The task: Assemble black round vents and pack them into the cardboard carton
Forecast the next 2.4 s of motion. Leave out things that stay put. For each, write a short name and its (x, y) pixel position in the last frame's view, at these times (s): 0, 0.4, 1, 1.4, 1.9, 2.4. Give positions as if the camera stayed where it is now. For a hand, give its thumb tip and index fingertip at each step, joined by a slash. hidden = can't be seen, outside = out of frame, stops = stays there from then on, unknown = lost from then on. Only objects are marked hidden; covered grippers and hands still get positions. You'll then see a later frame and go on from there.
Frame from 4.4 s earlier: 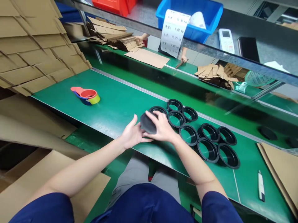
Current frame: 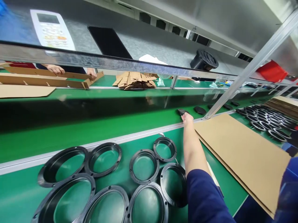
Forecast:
black round louvered vent cover: (182, 113) (138, 115) hidden hidden outside outside
right hand: (185, 110)/(185, 112) (146, 117)/(150, 118) unknown

